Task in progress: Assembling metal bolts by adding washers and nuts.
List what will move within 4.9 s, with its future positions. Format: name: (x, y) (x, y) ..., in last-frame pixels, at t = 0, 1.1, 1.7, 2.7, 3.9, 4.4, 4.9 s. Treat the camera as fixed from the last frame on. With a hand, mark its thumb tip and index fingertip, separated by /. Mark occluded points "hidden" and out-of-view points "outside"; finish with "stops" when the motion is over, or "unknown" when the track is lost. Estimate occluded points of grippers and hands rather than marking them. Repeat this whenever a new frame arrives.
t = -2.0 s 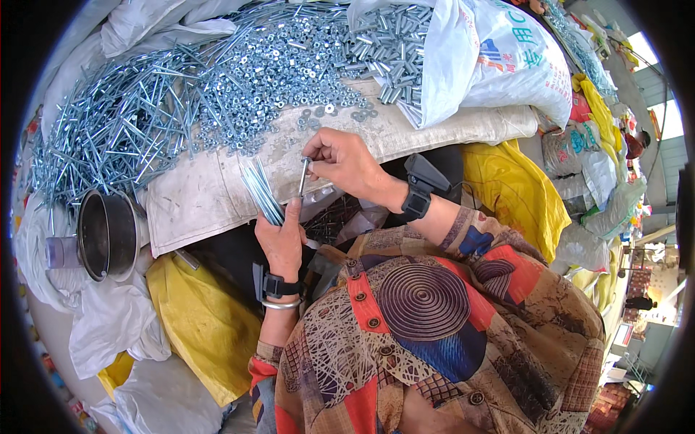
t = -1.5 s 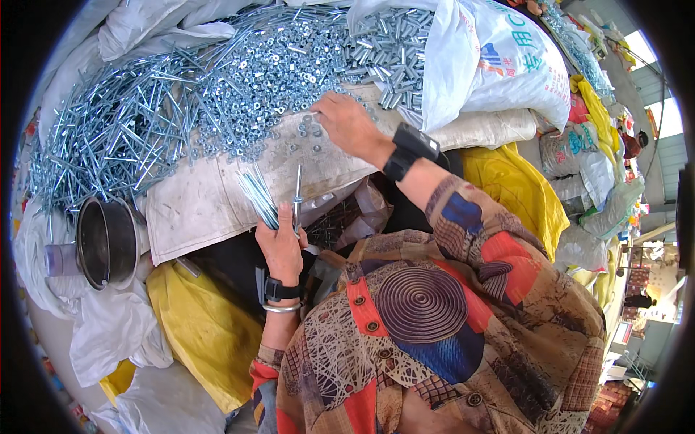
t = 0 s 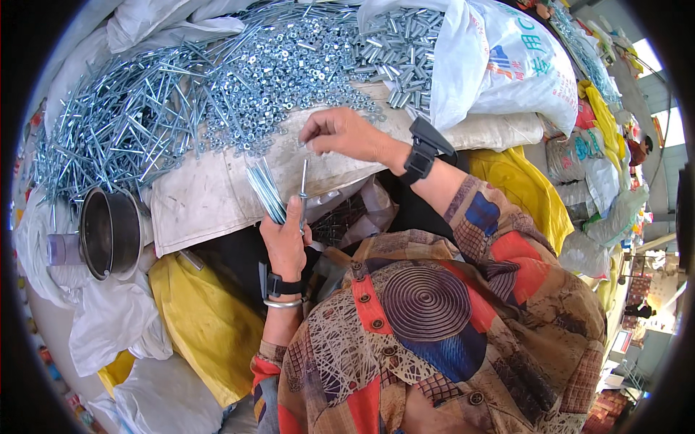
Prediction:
bundle of long metal bolts: (267, 192) (237, 177) (258, 140) (257, 132) (239, 133) (272, 160) (287, 174)
long bolt with sleeve: (304, 187) (306, 143) (295, 162) (292, 157) (293, 171) (321, 211) hidden
left hand: (295, 196)/(298, 212) (270, 180)/(270, 191) (289, 150)/(283, 150) (289, 140)/(277, 144) (278, 141)/(271, 152) (307, 178)/(303, 186) (304, 188)/(304, 204)
right hand: (310, 144)/(305, 142) (304, 140)/(305, 132) (292, 173)/(300, 159) (311, 130)/(294, 119) (296, 181)/(296, 181) (320, 219)/(327, 221) (377, 139)/(374, 137)

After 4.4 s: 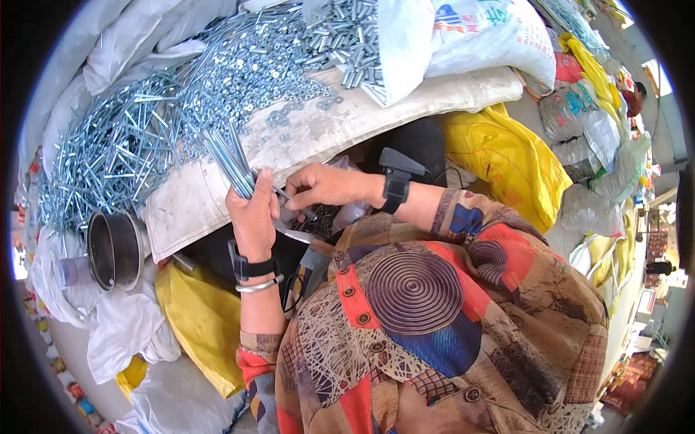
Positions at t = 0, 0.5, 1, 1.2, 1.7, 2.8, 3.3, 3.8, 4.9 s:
bundle of long metal bolts: (231, 161) (252, 171) (265, 184) (265, 179) (268, 177) (234, 192) (233, 195) (235, 196) (256, 188)
long metal bolt: hidden hidden hidden (276, 170) (299, 162) (259, 172) (256, 176) (255, 178) (282, 172)
metal sleeve tube: hidden hidden (338, 84) (344, 77) (309, 127) (263, 184) (259, 187) (259, 188) (280, 184)
left hand: (265, 171)/(264, 179) (269, 181)/(274, 196) (280, 187)/(281, 200) (276, 187)/(278, 198) (294, 185)/(291, 196) (254, 191)/(263, 202) (253, 193)/(262, 206) (254, 195)/(262, 205) (281, 193)/(275, 203)
right hand: (288, 207)/(297, 209) (338, 122)/(335, 121) (354, 82)/(349, 79) (358, 81)/(354, 76) (310, 130)/(307, 118) (292, 130)/(286, 129) (297, 130)/(295, 127) (290, 131)/(288, 129) (286, 148)/(284, 147)

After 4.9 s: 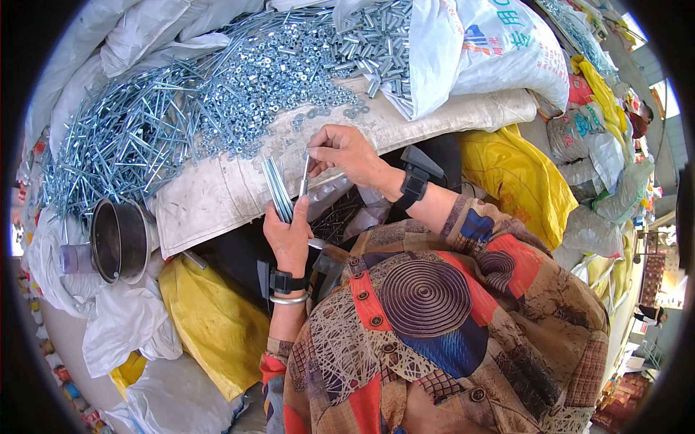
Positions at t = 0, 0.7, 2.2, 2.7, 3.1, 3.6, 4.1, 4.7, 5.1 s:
bundle of long metal bolts: (278, 190) (280, 191) (271, 190) (271, 188) (249, 187) (241, 144) (255, 137) (250, 135) (250, 135)
long metal bolt: (305, 176) (307, 177) (298, 175) (301, 174) (296, 161) (282, 154) stops
metal sleeve tube: (303, 188) (306, 188) (298, 185) (299, 184) (294, 176) hidden hidden hidden hidden
flat metal washer: (307, 151) (309, 158) (298, 177) hidden hidden hidden hidden hidden hidden
small metal nut: hidden hidden (310, 115) (307, 155) hidden hidden hidden hidden hidden
left hand: (303, 197)/(295, 207) (306, 197)/(301, 207) (297, 195)/(293, 207) (296, 195)/(288, 207) (272, 189)/(280, 197) (273, 155)/(266, 150) (278, 147)/(266, 147) (274, 145)/(261, 144) (276, 145)/(262, 143)
right hand: (313, 153)/(311, 151) (314, 149)/(313, 148) (314, 123)/(306, 118) (305, 172)/(299, 169) (296, 162)/(292, 166) (289, 167)/(291, 156) (275, 167)/(281, 149) (294, 140)/(283, 125) (298, 130)/(287, 120)

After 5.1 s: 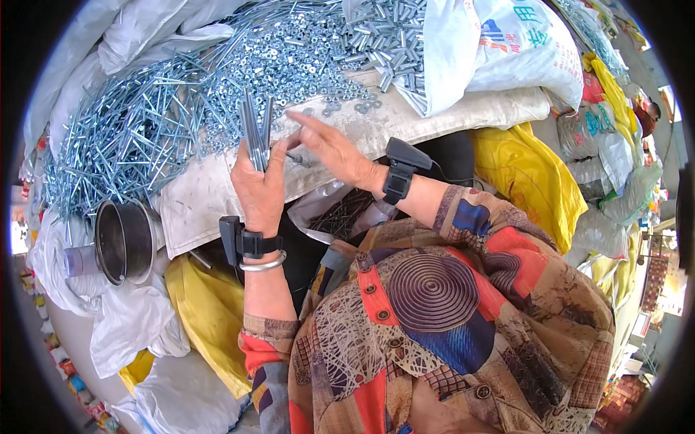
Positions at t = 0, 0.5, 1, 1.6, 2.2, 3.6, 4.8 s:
bundle of long metal bolts: (256, 132) (259, 134) (260, 132) (250, 137) (263, 165) (296, 176) (259, 183)
long metal bolt: hidden hidden hidden hidden (294, 148) (327, 168) (284, 173)
metal sleeve tube: hidden hidden hidden hidden (383, 82) (332, 153) (288, 191)
left hand: (284, 143)/(269, 140) (286, 143)/(273, 143) (285, 141)/(271, 142) (276, 142)/(263, 147) (290, 170)/(284, 188) (320, 184)/(312, 195) (277, 185)/(282, 198)
right hand: (307, 127)/(295, 115) (307, 130)/(295, 117) (293, 167)/(298, 155) (292, 170)/(302, 157) (374, 90)/(382, 86) (335, 158)/(336, 137) (300, 136)/(295, 135)

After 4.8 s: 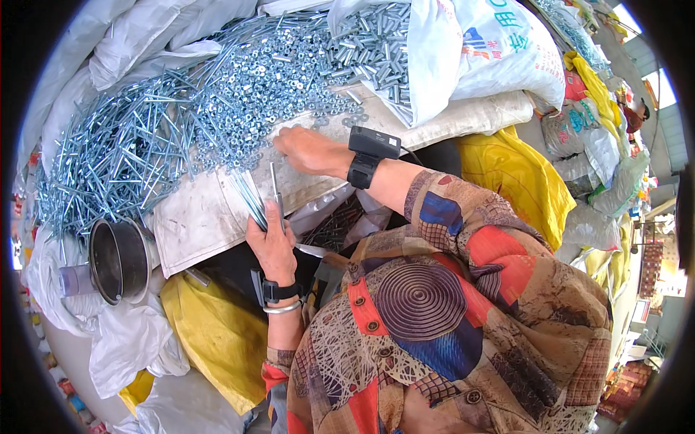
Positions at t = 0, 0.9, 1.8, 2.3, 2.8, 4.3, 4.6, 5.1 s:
bundle of long metal bolts: (251, 200) (267, 201) (262, 196) (263, 188) (269, 193) (233, 167) (261, 139) (269, 134)
long metal bolt: (276, 189) (293, 188) (282, 186) (283, 180) (295, 186) (302, 146) (291, 163) (291, 162)
metal sleeve tube: (280, 206) (292, 195) hidden hidden hidden hidden hidden hidden
left hand: (269, 201)/(275, 213) (290, 202)/(284, 215) (281, 199)/(279, 206) (280, 194)/(279, 202) (291, 200)/(287, 204) (268, 175)/(267, 185) (287, 151)/(279, 154) (295, 143)/(279, 149)
right hand: (290, 151)/(285, 150) (306, 175)/(298, 168) (300, 126)/(303, 123) (297, 142)/(294, 138) (317, 163)/(312, 162) (303, 138)/(304, 141) (293, 173)/(296, 163) (280, 171)/(281, 152)

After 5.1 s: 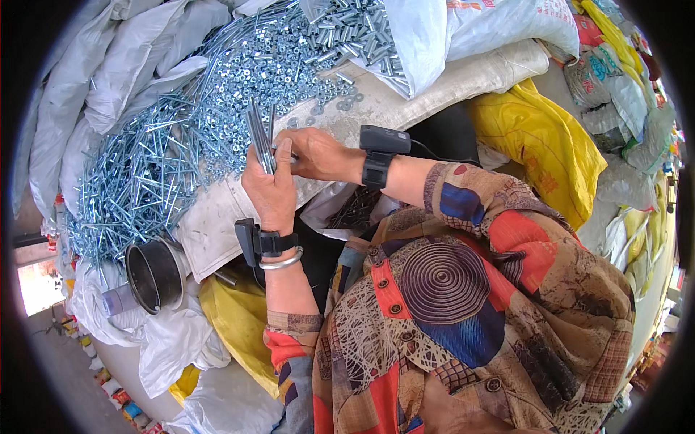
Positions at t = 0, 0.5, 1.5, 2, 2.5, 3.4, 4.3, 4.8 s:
bundle of long metal bolts: (262, 137) (261, 139) (262, 140) (245, 156) (274, 174) (296, 181) (273, 194) (269, 197)
long metal bolt: hidden hidden hidden (261, 139) (299, 159) (330, 161) (300, 179) (294, 181)
metal sleeve tube: (345, 78) (345, 78) (345, 78) (345, 78) (340, 94) (330, 130) (298, 201) (292, 203)
left hand: (288, 141)/(276, 148) (285, 143)/(273, 149) (285, 143)/(272, 149) (272, 157)/(269, 163) (294, 179)/(294, 190) (322, 184)/(321, 196) (287, 193)/(297, 203) (284, 196)/(296, 205)
right hand: (286, 166)/(284, 148) (305, 129)/(294, 120) (300, 165)/(301, 151) (309, 181)/(317, 168) (344, 77)/(343, 70) (338, 133)/(333, 116) (312, 125)/(314, 125) (309, 124)/(308, 123)

